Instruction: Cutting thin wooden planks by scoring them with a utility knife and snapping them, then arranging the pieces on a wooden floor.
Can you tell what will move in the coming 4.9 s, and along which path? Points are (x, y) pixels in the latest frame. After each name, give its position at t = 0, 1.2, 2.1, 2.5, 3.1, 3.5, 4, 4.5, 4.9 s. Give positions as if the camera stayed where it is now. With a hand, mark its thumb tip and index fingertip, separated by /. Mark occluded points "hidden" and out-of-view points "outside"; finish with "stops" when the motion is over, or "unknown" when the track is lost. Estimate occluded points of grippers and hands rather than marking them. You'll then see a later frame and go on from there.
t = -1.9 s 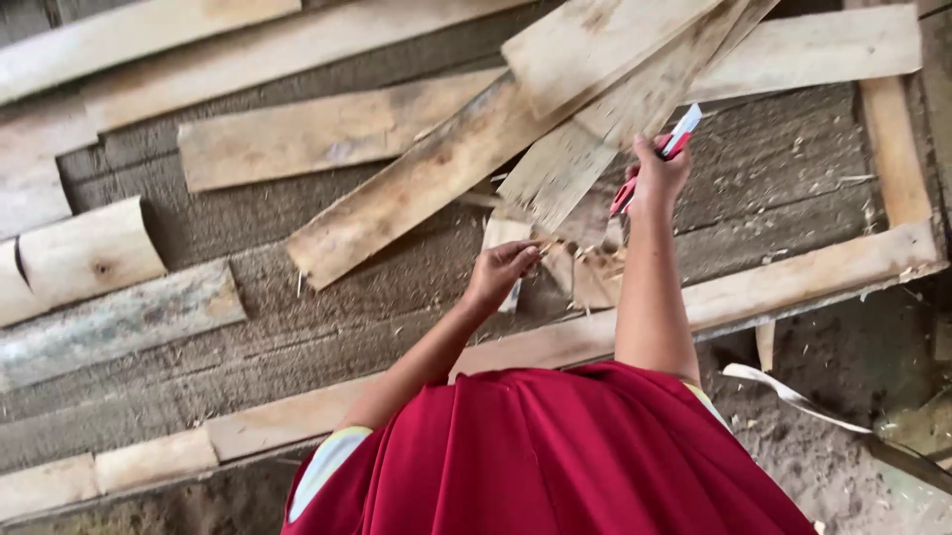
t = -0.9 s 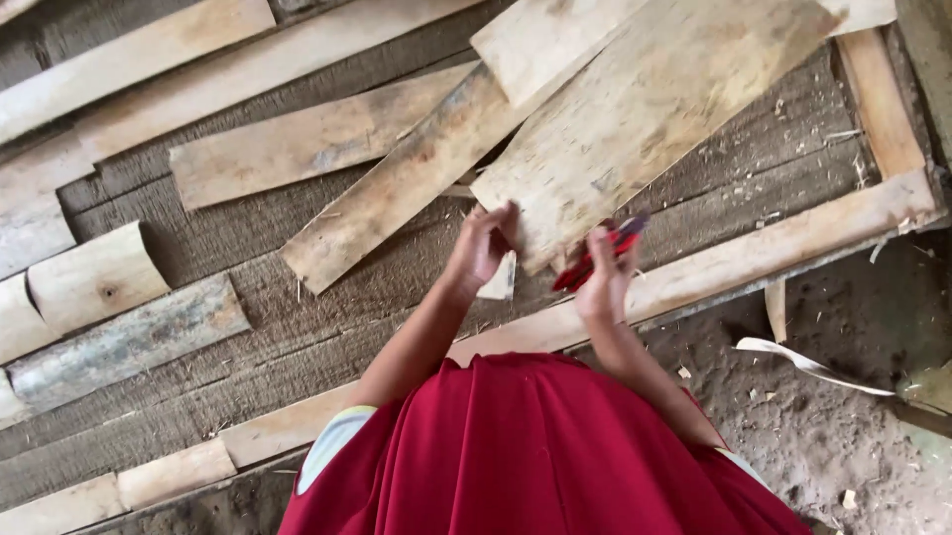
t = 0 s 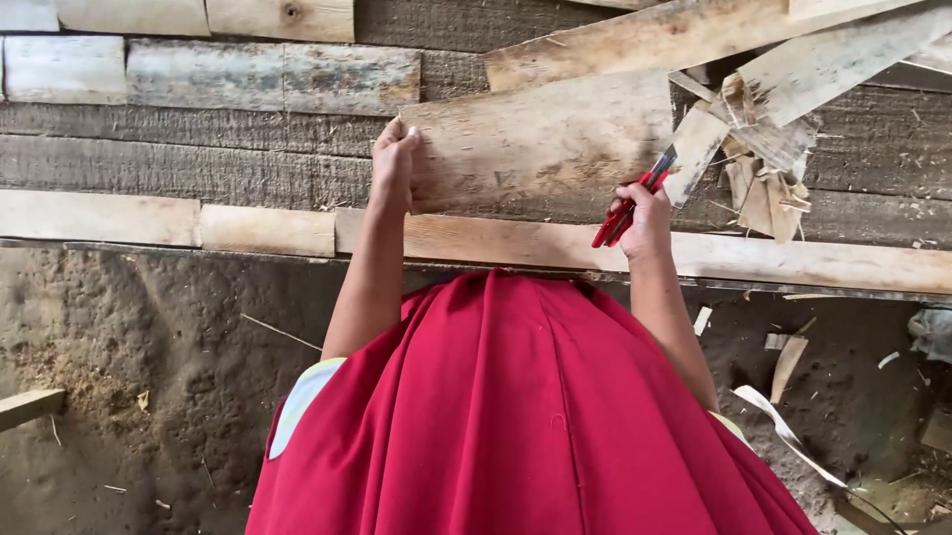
red utility knife: (635, 196) (662, 86) (709, 104) (695, 107) (691, 99) (700, 100) (711, 127) (730, 208) (747, 236)
short wide speckled plank: (535, 141) (576, 152) (576, 145) stops
long stained plank topped with a pale piece: (699, 33) (723, 5) (738, 33) (747, 26) (746, 17) (751, 24) (751, 56) (740, 134) (759, 174)
long tan plank with grey smudge: (500, 4) (500, 4) (500, 4) (500, 4) (685, 32) (757, 89) (780, 123) (795, 164) (843, 189)
pale greyish plank: (840, 59) (840, 59) (845, 73) (848, 99) outside stops
left hand: (412, 134)/(410, 118) (499, 93)/(491, 97) outside outside outside (541, 44)/(546, 45) (536, 142)/(543, 138) (567, 218)/(582, 202) (593, 223)/(593, 213)
right hand: (615, 188)/(633, 182) (645, 67)/(665, 71) (700, 86)/(723, 94) (681, 90)/(710, 92) (680, 81)/(706, 81) (688, 82)/(710, 86) (702, 96)/(733, 105) (726, 170)/(747, 193) (731, 214)/(753, 225)

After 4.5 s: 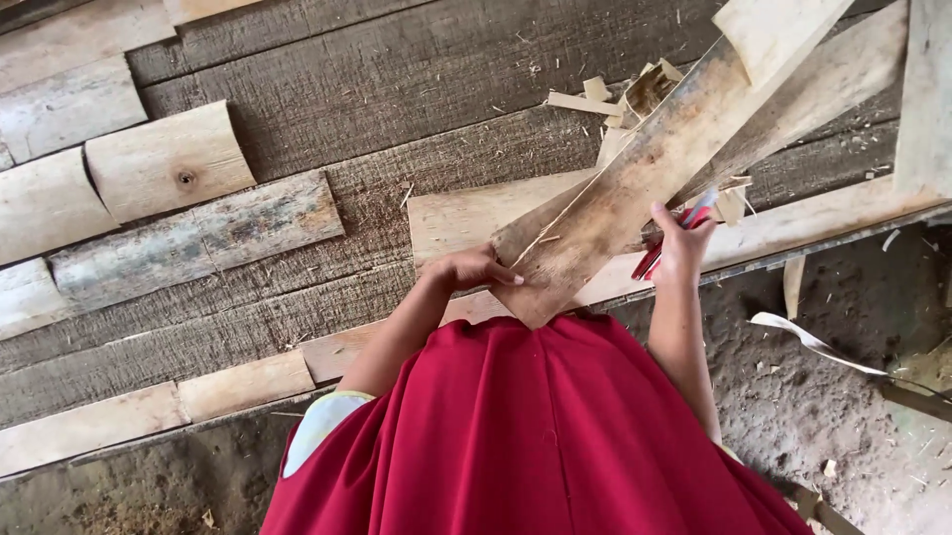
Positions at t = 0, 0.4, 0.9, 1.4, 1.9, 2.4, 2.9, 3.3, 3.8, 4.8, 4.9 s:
red utility knife: (675, 233) (700, 262) (755, 241) (650, 234) (644, 237) (631, 200) (603, 172) (527, 130) (504, 111) (482, 98) (483, 96)
short wide speckled plank: (498, 220) (498, 220) (526, 223) (514, 220) (508, 198) (493, 155) (449, 135) (365, 106) (341, 104) (327, 91) (329, 91)
long stained plank topped with a pale piece: (662, 153) (693, 191) (741, 203) (754, 183) stops
long tan plank with grey smudge: (729, 149) (784, 173) (818, 173) (805, 179) stops
left hand: (524, 286)/(535, 257) (548, 296)/(548, 268) (490, 248)/(482, 192) (461, 218)/(462, 180) (403, 252)/(385, 231) (383, 206)/(382, 202) (348, 191)/(348, 191) (345, 183)/(302, 155) (345, 144)/(319, 114) (345, 132)/(313, 103) (348, 132)/(313, 102)
right hand: (659, 199)/(688, 211) (677, 244)/(702, 249) (726, 254)/(753, 243) (626, 227)/(641, 216) (623, 219)/(639, 216) (608, 188)/(626, 181) (583, 161)/(599, 149) (505, 121)/(517, 106) (481, 105)/(491, 90) (460, 99)/(469, 82) (463, 98)/(470, 81)

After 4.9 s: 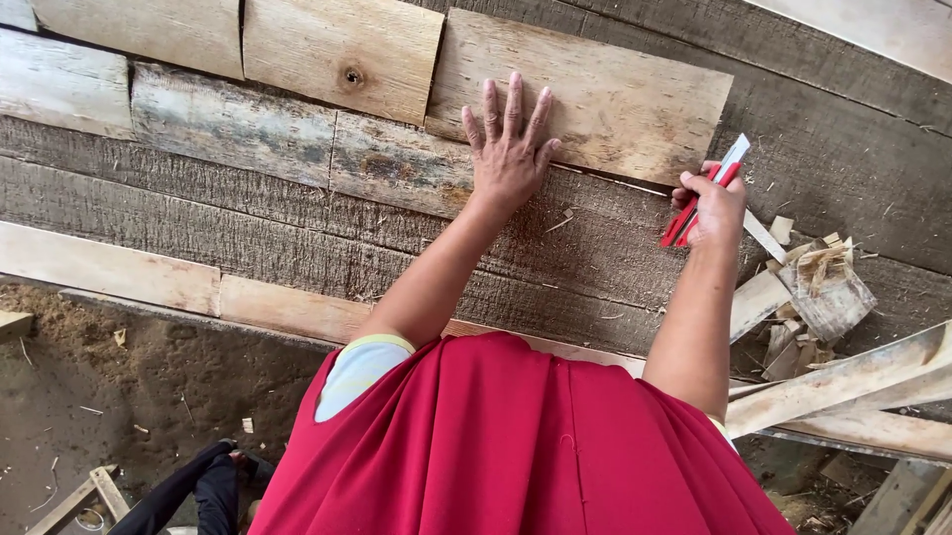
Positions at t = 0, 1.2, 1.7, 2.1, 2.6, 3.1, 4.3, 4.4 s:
red utility knife: (707, 190) (709, 189) (778, 207) (868, 260) (727, 301) (684, 212) (675, 154) (672, 154)
short wide speckled plank: (579, 98) (581, 99) (652, 101) (690, 219) (629, 246) (622, 241) (607, 224) (608, 225)
left hand: (558, 139)/(544, 88) (560, 141)/(544, 86) (582, 133)/(570, 78) (636, 214)/(653, 131) (594, 276)/(589, 256) (629, 318)/(650, 254) (620, 312)/(643, 243) (619, 311)/(644, 244)
right hand: (685, 177)/(704, 167) (686, 178)/(704, 167) (761, 191)/(786, 184) (848, 251)/(866, 234) (724, 290)/(729, 272) (666, 228)/(685, 221) (652, 183)/(684, 163) (650, 184)/(688, 159)

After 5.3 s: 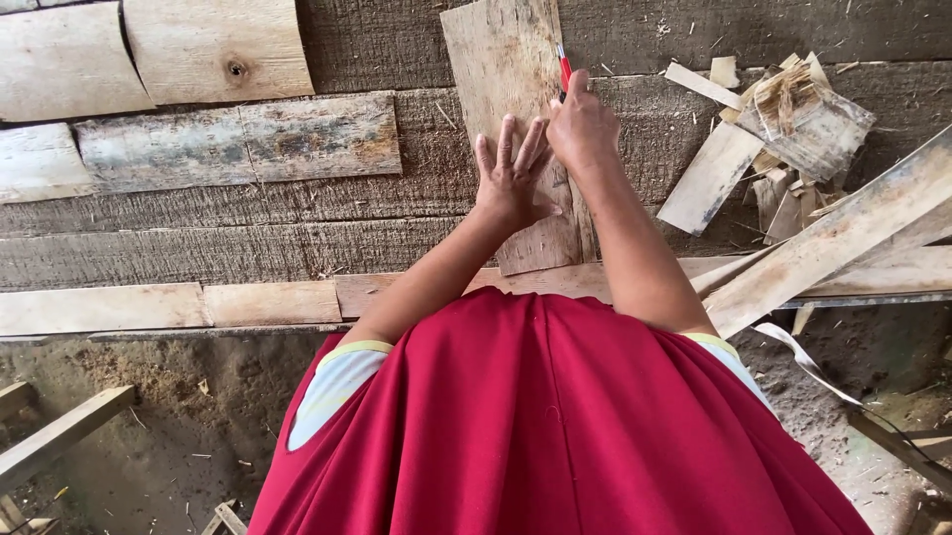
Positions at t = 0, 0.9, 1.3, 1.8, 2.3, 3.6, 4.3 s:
red utility knife: (565, 74) (573, 123) (579, 148) (580, 171) (585, 151) (588, 201) (593, 241)
left hand: (567, 213)/(553, 139) (556, 215)/(560, 143) (553, 211)/(560, 145) (553, 215)/(561, 146) (561, 231)/(566, 156) (563, 231)/(572, 156) (566, 234)/(577, 155)
right hand: (556, 110)/(582, 74) (564, 158)/(587, 131) (569, 185)/(590, 160) (566, 203)/(584, 188) (568, 181)/(588, 164) (576, 231)/(593, 221) (598, 274)/(599, 255)

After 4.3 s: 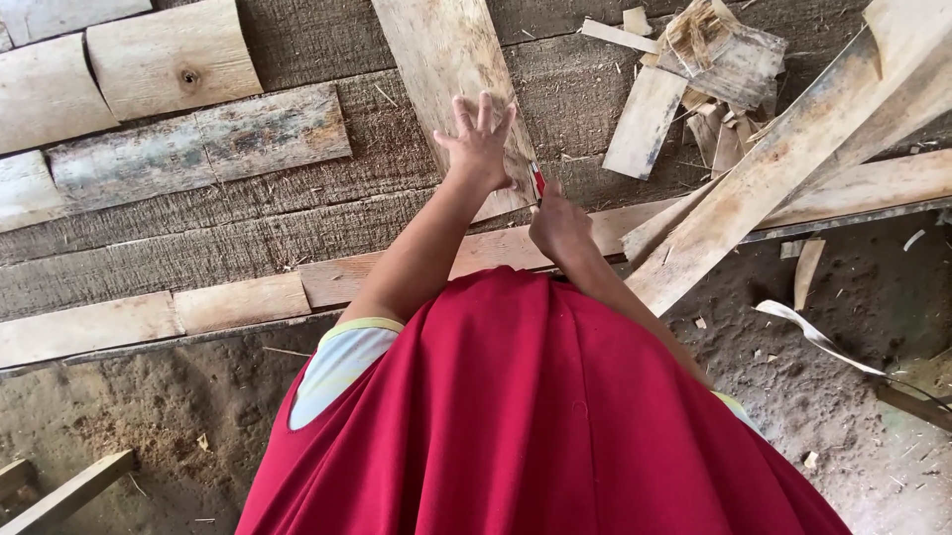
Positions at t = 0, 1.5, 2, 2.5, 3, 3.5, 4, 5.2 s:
red utility knife: (538, 186) (538, 84) (544, 80) (541, 126) (527, 151) (594, 117) (617, 131) (488, 168)
short wide speckled plank: (458, 89) (458, 82) (451, 84) (455, 86) (459, 96) (410, 169) (407, 165) (414, 162)
long thin wood sliver: hidden hidden (507, 22) (641, 40) (624, 58) (652, 18) (617, 83) (617, 83)
left hand: (513, 185)/(511, 107) (511, 186)/(503, 114) (509, 188)/(503, 113) (452, 123)/(427, 82) (414, 110)/(409, 85) (411, 128)/(421, 124) (493, 183)/(496, 131) (474, 163)/(488, 116)
right hand: (548, 217)/(548, 200) (515, 120)/(536, 101) (533, 113)/(543, 94) (522, 153)/(541, 138) (496, 172)/(509, 151) (567, 122)/(590, 110) (608, 157)/(631, 138) (490, 191)/(513, 170)

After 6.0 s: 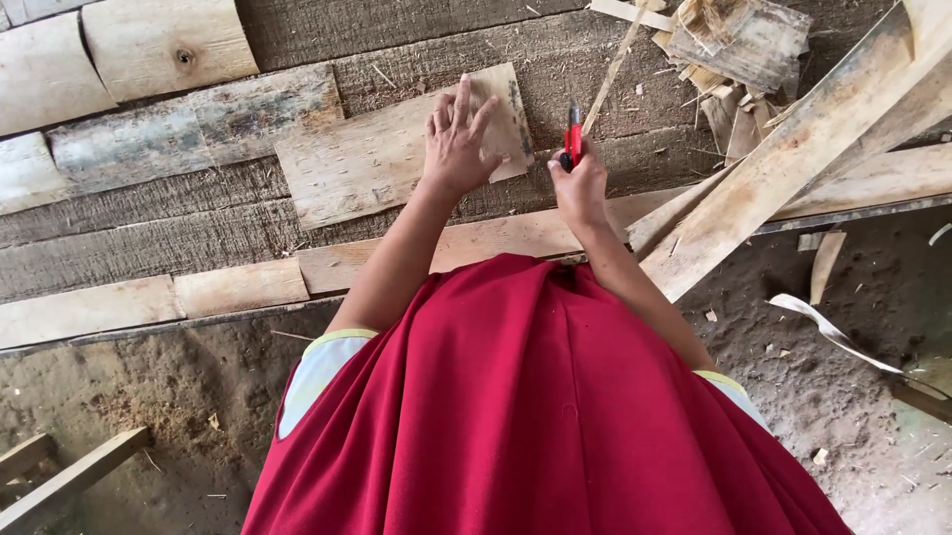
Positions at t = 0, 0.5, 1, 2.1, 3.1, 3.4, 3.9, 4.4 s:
red utility knife: (571, 141) (548, 151) (578, 128) (563, 131) (521, 94) (519, 90) (524, 95) (519, 107)
right hand: (550, 160)/(565, 141) (531, 168)/(540, 160) (561, 142)/(572, 135) (537, 150)/(555, 138) (510, 105)/(529, 111) (514, 107)/(530, 105) (514, 104)/(531, 105) (510, 121)/(523, 125)

